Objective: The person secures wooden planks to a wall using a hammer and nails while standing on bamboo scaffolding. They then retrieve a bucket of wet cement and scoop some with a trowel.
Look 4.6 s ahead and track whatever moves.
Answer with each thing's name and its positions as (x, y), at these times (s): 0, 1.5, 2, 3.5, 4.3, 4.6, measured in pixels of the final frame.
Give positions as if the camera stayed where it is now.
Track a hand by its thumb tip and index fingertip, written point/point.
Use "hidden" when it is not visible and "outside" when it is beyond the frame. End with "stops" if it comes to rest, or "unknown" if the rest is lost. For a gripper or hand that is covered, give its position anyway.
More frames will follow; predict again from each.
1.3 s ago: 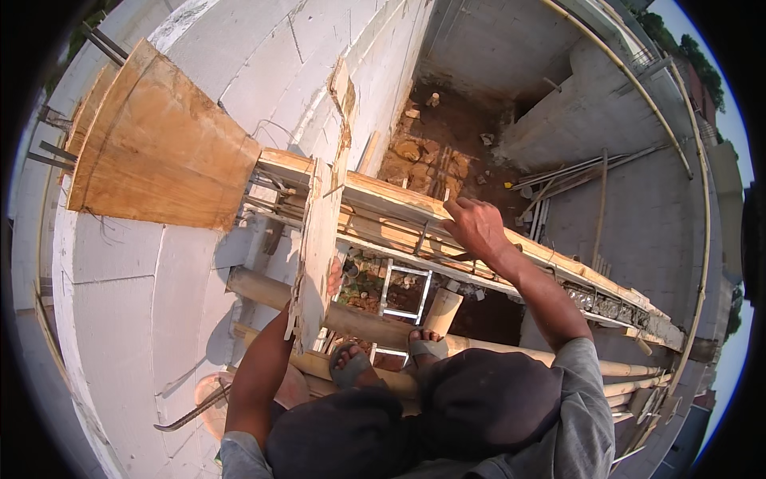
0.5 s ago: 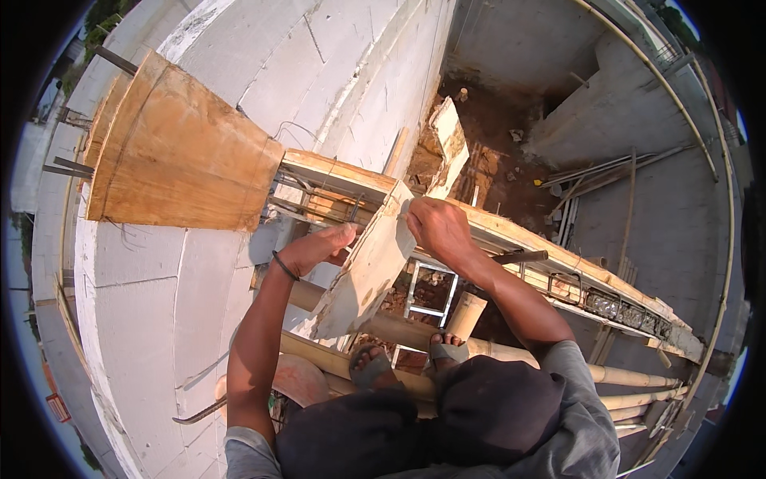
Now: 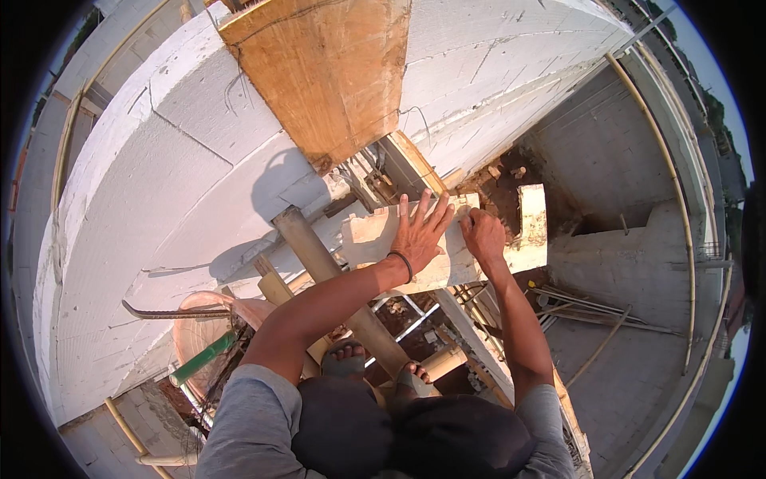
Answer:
left hand: (440, 251)/(449, 207) (451, 265)/(453, 224) (444, 261)/(450, 225) (444, 265)/(450, 227) (440, 264)/(445, 225) (436, 263)/(443, 228)
right hand: (467, 218)/(471, 223) (476, 216)/(483, 224) (466, 212)/(473, 215) (469, 216)/(474, 223) (489, 214)/(491, 216) (471, 300)/(471, 298)

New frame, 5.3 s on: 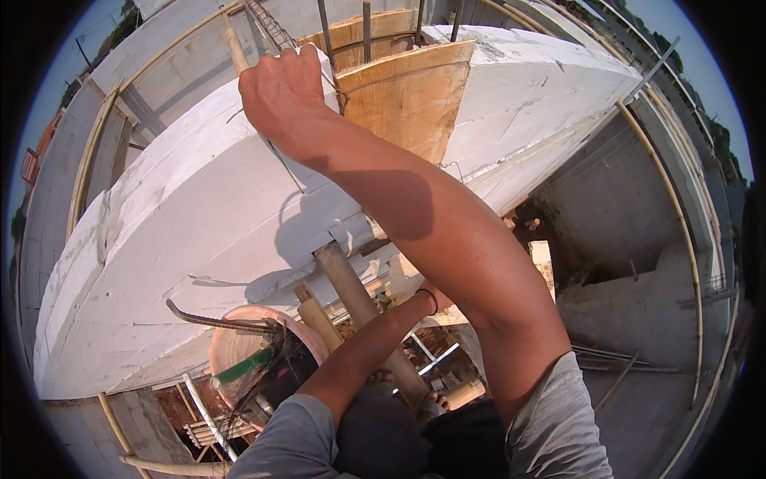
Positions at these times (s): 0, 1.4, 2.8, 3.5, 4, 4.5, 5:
pale worn plywood board: (445, 314) (448, 276) (344, 221) (346, 216) (425, 258) (386, 323) (383, 336)
left hand: (458, 298)/(464, 274) (386, 273)/(374, 266) (322, 248)/(312, 245) (322, 241)/(311, 243) (367, 251)/(363, 238) (361, 292)/(357, 278) (365, 307)/(357, 287)
right hand: (266, 93)/(265, 98) (557, 256)/(559, 253) (356, 176)/(361, 168) (366, 171)/(362, 167) (532, 219)/(535, 213) (463, 376)/(459, 370) (443, 395)/(442, 384)

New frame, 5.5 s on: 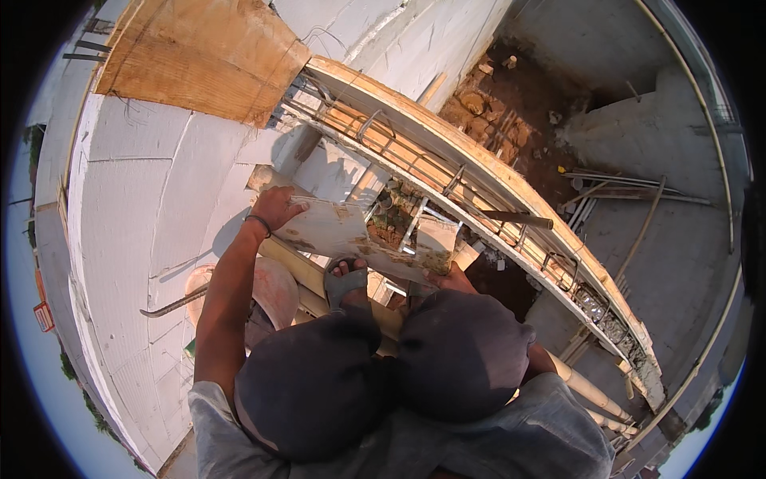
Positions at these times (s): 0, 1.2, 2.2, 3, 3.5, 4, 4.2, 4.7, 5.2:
pale worn plywood board: (335, 230) (309, 161) (239, 139) (330, 189) (351, 217) (319, 170) (297, 158) (231, 177) (244, 148)
L-shaped plywood offcut: hidden (477, 163) (468, 143) (467, 158) stops
left hand: (307, 206)/(290, 199) (250, 133)/(257, 158) (203, 162)/(200, 170) (295, 178)/(304, 183) (328, 213)/(318, 211) (280, 176)/(276, 157) (264, 189)/(255, 165) (238, 187)/(227, 165) (232, 167)/(229, 161)
right hand: (423, 276)/(423, 263) (485, 181)/(478, 163) (432, 159)/(441, 136) (379, 169)/(391, 146) (386, 207)/(394, 196) (360, 174)/(361, 165) (335, 162)/(330, 152) (251, 167)/(247, 160) (259, 137)/(252, 121)

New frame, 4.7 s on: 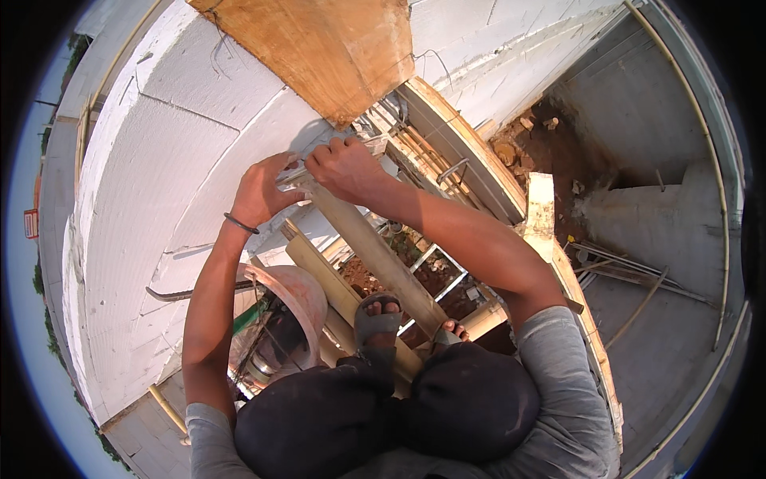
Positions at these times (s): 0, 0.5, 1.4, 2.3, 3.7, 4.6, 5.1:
pale worn plywood board: (299, 175) (325, 150) (338, 136) (334, 133) stops
wooden-handled hatchet: (573, 305) (573, 305) (573, 305) (573, 305) (553, 302) (589, 256) (364, 114)
left hand: (303, 189)/(298, 160) (299, 162)/(295, 154) (315, 158)/(304, 152) (310, 153)/(299, 142) (306, 144)/(297, 128) (296, 150)/(289, 145) (300, 148)/(293, 143)
right hand: (325, 172)/(323, 164) (354, 146)/(353, 127) (406, 268)/(410, 258) (473, 276)/(476, 262) (575, 318)/(581, 318) (586, 310)/(593, 315) (412, 164)/(427, 158)

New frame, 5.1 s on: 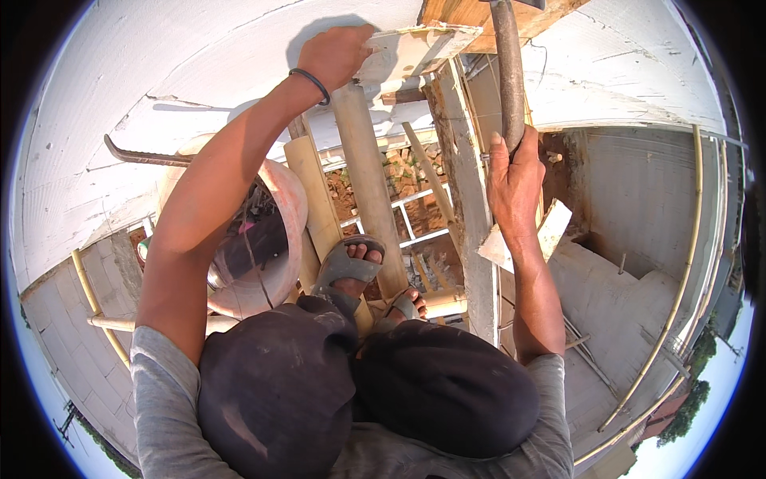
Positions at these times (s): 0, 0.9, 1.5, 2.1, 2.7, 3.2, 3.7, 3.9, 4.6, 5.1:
pale worn plywood board: (413, 51) (414, 57) (404, 59) (412, 61) (410, 61) (405, 61) (420, 64) (426, 67) (415, 59) (403, 63)
wooden-handled hatchet: (510, 66) (495, 62) (459, 69) (534, 56) (508, 73) (476, 85) (502, 114) (510, 142) (483, 127) (460, 80)
left hand: (373, 47)/(366, 38) (371, 56)/(369, 45) (365, 56)/(355, 51) (366, 59)/(356, 55) (362, 60)/(357, 58) (370, 57)/(345, 61) (379, 70)/(378, 72) (387, 95)/(386, 92) (369, 59)/(357, 62) (378, 59)/(349, 67)
right hand: (497, 136)/(509, 138) (486, 139)/(502, 139) (466, 138)/(480, 133) (506, 140)/(519, 138) (481, 140)/(492, 147) (473, 148)/(483, 154) (486, 176)/(490, 185) (491, 203)/(495, 210) (475, 186)/(481, 189) (460, 139)/(471, 140)

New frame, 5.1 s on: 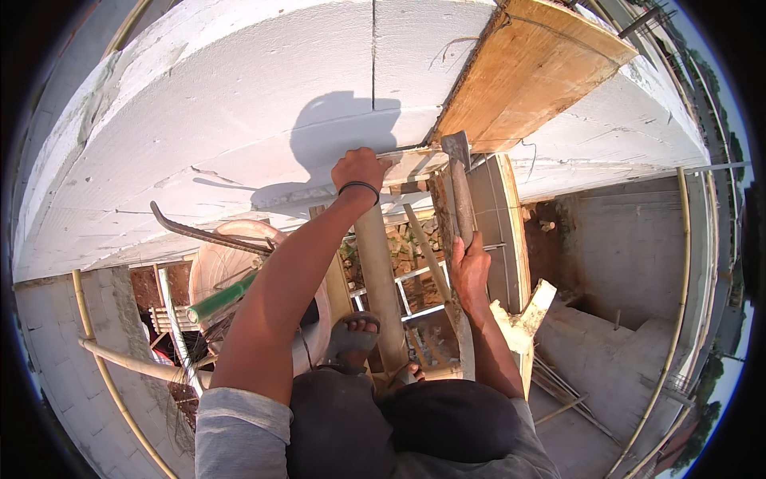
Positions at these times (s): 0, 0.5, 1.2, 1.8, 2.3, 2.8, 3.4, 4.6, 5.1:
wooden-handled hatchet: (461, 186) (459, 179) (450, 223) (435, 175) (422, 176) (425, 179) (424, 183) (420, 199) (419, 192)
left hand: (393, 162)/(367, 166) (374, 146)/(381, 160) (382, 153)/(370, 162) (383, 150)/(364, 158) outside (410, 135)/(403, 144) (368, 174)/(366, 176) (389, 163)/(387, 166) (397, 162)/(392, 162)
right hand: (460, 237)/(469, 236) (462, 233)/(472, 236) (491, 234)/(513, 225) (473, 199)/(496, 195) (462, 207)/(483, 207) (460, 209)/(480, 212) (455, 217)/(477, 219) (461, 212)/(487, 202) (460, 214)/(485, 204)

